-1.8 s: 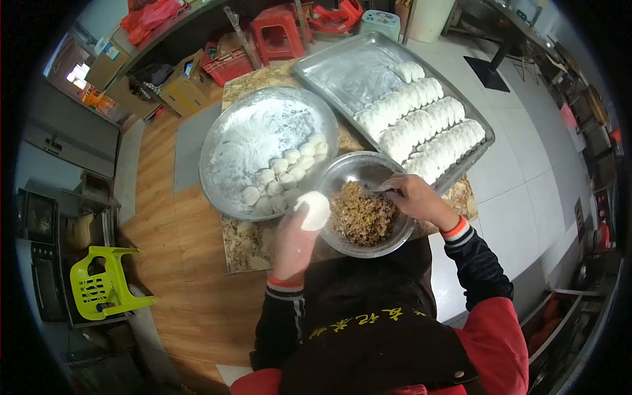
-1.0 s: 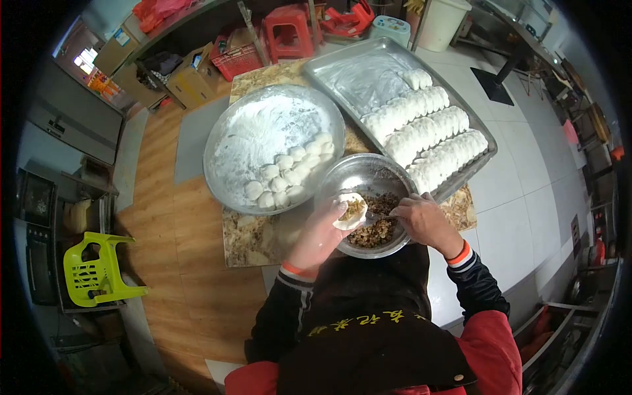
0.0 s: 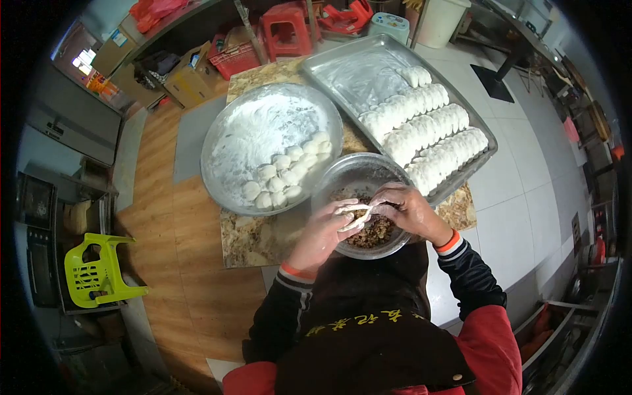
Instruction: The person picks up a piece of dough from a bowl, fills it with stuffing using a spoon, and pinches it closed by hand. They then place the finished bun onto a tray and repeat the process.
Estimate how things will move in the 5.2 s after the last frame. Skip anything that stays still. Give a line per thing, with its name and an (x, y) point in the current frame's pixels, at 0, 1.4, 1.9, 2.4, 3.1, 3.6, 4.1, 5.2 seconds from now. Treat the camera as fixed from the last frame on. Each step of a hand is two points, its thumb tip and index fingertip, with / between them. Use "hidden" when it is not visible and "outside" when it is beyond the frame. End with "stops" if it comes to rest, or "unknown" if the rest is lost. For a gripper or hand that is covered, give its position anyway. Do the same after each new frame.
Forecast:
white dough bun: (354, 215) (353, 224) (350, 222) (357, 217) (358, 213) (379, 124) (413, 72) (403, 79)
left hand: (347, 215)/(359, 202) (348, 224)/(362, 213) (345, 218)/(362, 207) (363, 224)/(366, 206) (362, 217)/(364, 209) (325, 164)/(322, 151) (319, 143)/(321, 129) (283, 150)/(278, 136)
right hand: (378, 212)/(372, 201) (373, 227)/(361, 217) (365, 225)/(353, 212) (363, 218)/(356, 206) (359, 197)/(353, 175) (374, 135)/(374, 119) (401, 76)/(404, 67) (340, 174)/(333, 153)

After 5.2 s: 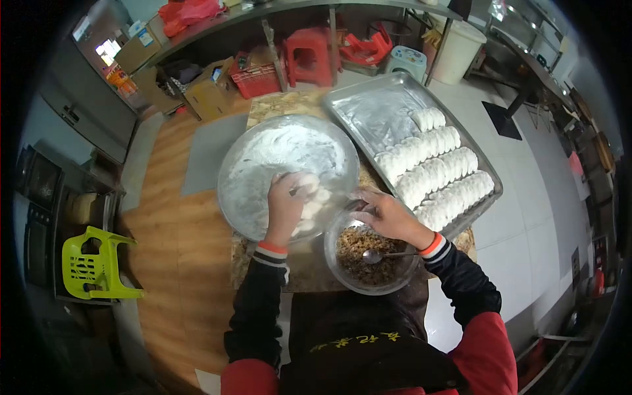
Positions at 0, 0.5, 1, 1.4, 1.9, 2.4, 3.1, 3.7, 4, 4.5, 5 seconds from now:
white dough bun: (304, 184) (343, 216) (368, 243) (364, 241) (363, 249) (360, 251) (338, 240) (266, 222) (275, 217) (345, 237) (370, 248)
left hand: (303, 185)/(299, 172) (353, 234)/(340, 200) (368, 253)/(368, 239) (367, 249)/(364, 246) (362, 250)/(364, 247) (365, 250)/(369, 245) (336, 238)/(341, 232) (265, 227)/(268, 214) (277, 222)/(278, 209) (340, 234)/(344, 229) (368, 244)/(372, 240)
right hand: (355, 215)/(351, 194) (359, 228)/(353, 215) (376, 249)/(373, 236) (369, 245)/(367, 230) (368, 248)/(364, 237) (365, 249)/(362, 238) (336, 235)/(330, 225) (280, 175)/(281, 167) (286, 186)/(273, 178) (352, 233)/(345, 221) (374, 240)/(371, 230)

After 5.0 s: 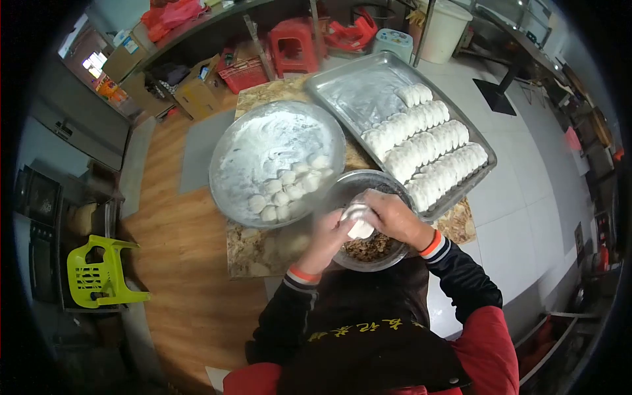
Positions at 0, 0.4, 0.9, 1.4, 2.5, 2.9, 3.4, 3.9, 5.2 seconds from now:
metal spoon: hidden hidden hidden hidden (393, 211) (378, 221) (367, 216) (378, 227) hidden
white dough bun: (358, 222) (352, 230) (347, 227) (346, 228) (316, 212) (312, 219) (346, 221) (341, 230) (353, 233)
left hand: (356, 218)/(360, 214) (351, 223)/(355, 218) (348, 220)/(353, 215) (351, 221)/(356, 214) (311, 205)/(323, 198) (305, 212)/(314, 205) (327, 205)/(349, 202) (341, 223)/(354, 213) (351, 230)/(365, 219)
right hand: (362, 214)/(357, 203) (357, 221)/(354, 211) (354, 219)/(346, 206) (354, 218)/(346, 204) (405, 217)/(401, 212) (384, 223)/(376, 219) (394, 227)/(381, 214) (393, 230)/(384, 220) (376, 231)/(367, 218)

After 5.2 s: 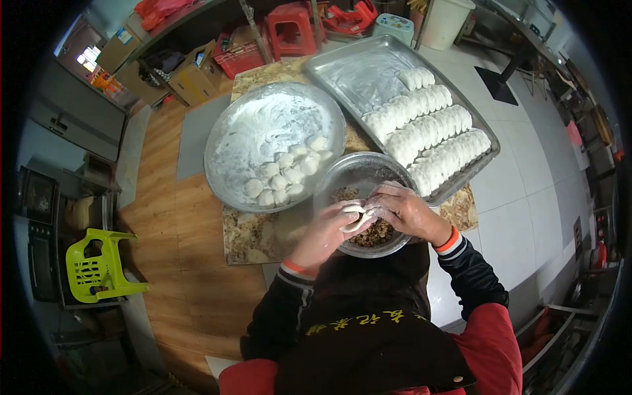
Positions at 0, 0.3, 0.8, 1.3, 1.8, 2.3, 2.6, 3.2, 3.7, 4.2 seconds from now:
white dough bun: (355, 217) (357, 215) (357, 218) (356, 217) (360, 211) (359, 208) (348, 180) (406, 80) (399, 82) (399, 82)
white dough bun: hidden hidden hidden hidden hidden hidden hidden (299, 157) (317, 157) (356, 191)
left hand: (353, 214)/(367, 204) (348, 215)/(361, 203) (353, 222)/(366, 211) (358, 222)/(367, 205) (365, 222)/(363, 208) (366, 217)/(366, 205) (350, 183)/(350, 171) (302, 161)/(297, 146) (320, 160)/(318, 146) (357, 200)/(359, 192)
right hand: (378, 215)/(370, 203) (379, 217)/(371, 201) (373, 220)/(363, 207) (369, 220)/(357, 208) (368, 213)/(361, 200) (362, 193)/(357, 176) (351, 195)/(347, 166) (397, 83)/(403, 75) (362, 117)/(359, 101) (365, 194)/(361, 186)

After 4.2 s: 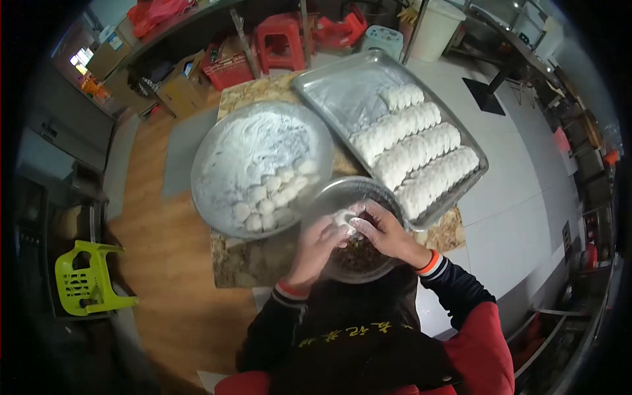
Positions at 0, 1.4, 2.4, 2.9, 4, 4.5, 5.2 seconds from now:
white dough bun: (345, 220) (342, 234) (343, 234) (344, 237) (343, 244) (298, 214) (303, 230)
left hand: (345, 229)/(348, 221) (338, 235)/(337, 230) (345, 234)/(353, 229) (340, 231)/(348, 227) (344, 239)/(349, 236) (290, 209)/(303, 196) (297, 227)/(305, 215)
right hand: (353, 223)/(350, 214) (346, 229)/(342, 220) (348, 228)/(341, 218) (345, 232)/(340, 221) (346, 235)/(339, 226) (382, 236)/(381, 231) (373, 234)/(366, 229)

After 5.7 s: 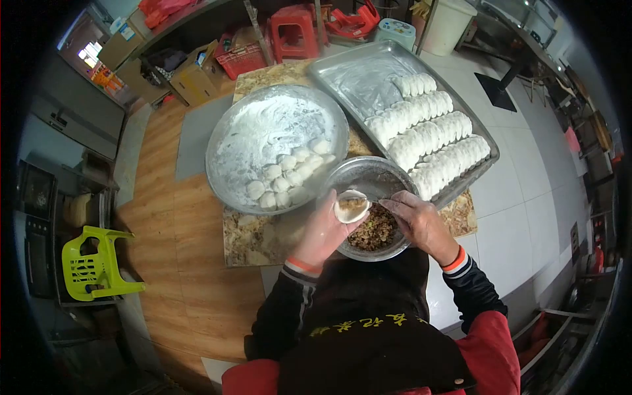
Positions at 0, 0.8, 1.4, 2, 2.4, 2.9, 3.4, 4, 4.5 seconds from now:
metal spoon: (371, 202) (384, 212) hidden hidden hidden hidden hidden hidden hidden
white dough bun: (352, 206) (351, 214) (353, 217) (353, 210) (360, 217) (362, 221) (359, 221) (358, 213) (362, 210)
left hand: (334, 192)/(354, 187) (350, 211)/(359, 197) (349, 216)/(362, 204) (344, 209)/(358, 196) (350, 217)/(364, 205) (357, 222)/(367, 210) (353, 219)/(365, 210) (365, 223)/(371, 207) (367, 223)/(367, 208)
right hand: (401, 216)/(387, 202) (379, 220)/(373, 198) (375, 212)/(368, 203) (375, 224)/(366, 206) (381, 221)/(375, 206) (375, 226)/(370, 213) (375, 223)/(363, 211) (370, 217)/(361, 203) (366, 212)/(362, 200)

